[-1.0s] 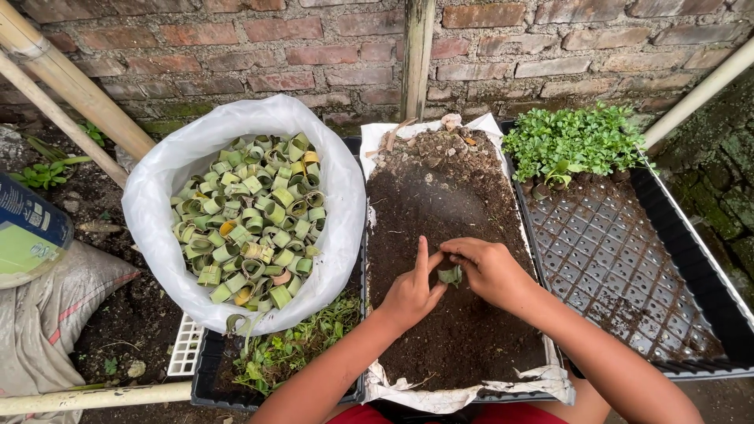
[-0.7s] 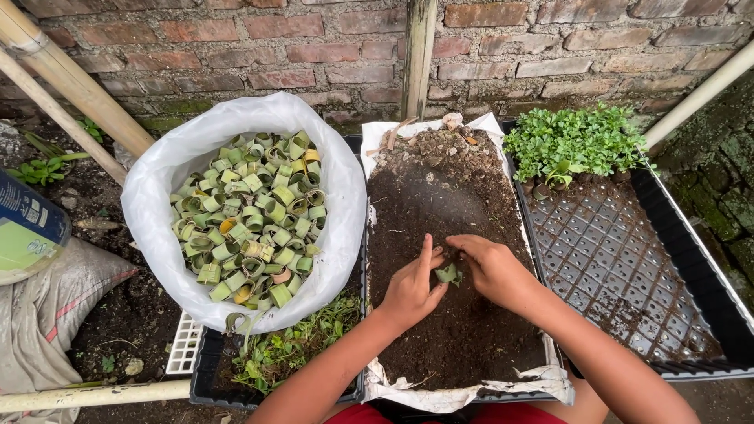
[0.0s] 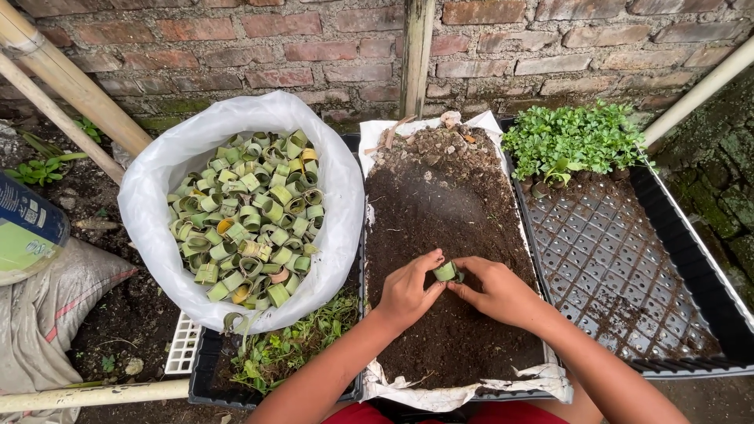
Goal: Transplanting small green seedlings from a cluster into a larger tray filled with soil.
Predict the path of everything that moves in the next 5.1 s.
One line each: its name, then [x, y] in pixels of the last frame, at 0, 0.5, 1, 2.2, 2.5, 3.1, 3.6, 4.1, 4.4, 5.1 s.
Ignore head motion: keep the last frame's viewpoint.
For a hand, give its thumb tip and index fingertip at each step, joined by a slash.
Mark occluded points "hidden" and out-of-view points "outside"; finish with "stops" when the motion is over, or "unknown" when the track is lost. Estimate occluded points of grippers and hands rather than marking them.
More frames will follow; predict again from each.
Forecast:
small seedling in a rolled green leaf pot: [445, 272] [436, 269] [435, 257] stops
left hand: [445, 278]/[438, 249] [435, 278]/[428, 244] [433, 264]/[438, 252] [423, 251]/[432, 241] [425, 252]/[435, 243] [422, 253]/[433, 244] [432, 262]/[433, 241] [435, 266]/[431, 240] [432, 262]/[431, 241] [427, 253]/[429, 240]
right hand: [450, 287]/[448, 265] [454, 282]/[445, 264] [445, 257]/[438, 237] [456, 281]/[445, 274] [449, 251]/[433, 242] [444, 250]/[427, 239] [460, 273]/[446, 259] [443, 257]/[434, 245] [448, 256]/[445, 220] [431, 271]/[456, 211]

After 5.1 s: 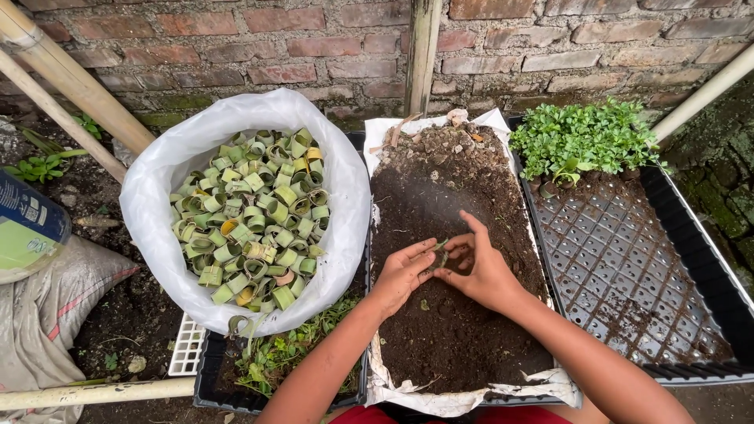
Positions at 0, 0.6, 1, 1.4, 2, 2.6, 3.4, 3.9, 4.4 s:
small seedling in a rolled green leaf pot: [438, 257] [443, 261] [443, 261] [444, 262] [445, 266] [445, 264] [445, 266] [448, 265] [582, 220]
left hand: [434, 255]/[435, 241] [441, 264]/[439, 249] [445, 262]/[442, 246] [441, 267]/[438, 245] [447, 270]/[437, 244] [442, 266]/[439, 242] [444, 269]/[430, 238] [450, 279]/[432, 234] [460, 281]/[456, 251]
right hand: [439, 272]/[464, 211] [442, 276]/[456, 220] [443, 279]/[453, 222] [444, 279]/[455, 221] [450, 281]/[458, 228] [449, 282]/[459, 227] [447, 285]/[455, 230] [453, 283]/[458, 227] [556, 216]/[602, 193]

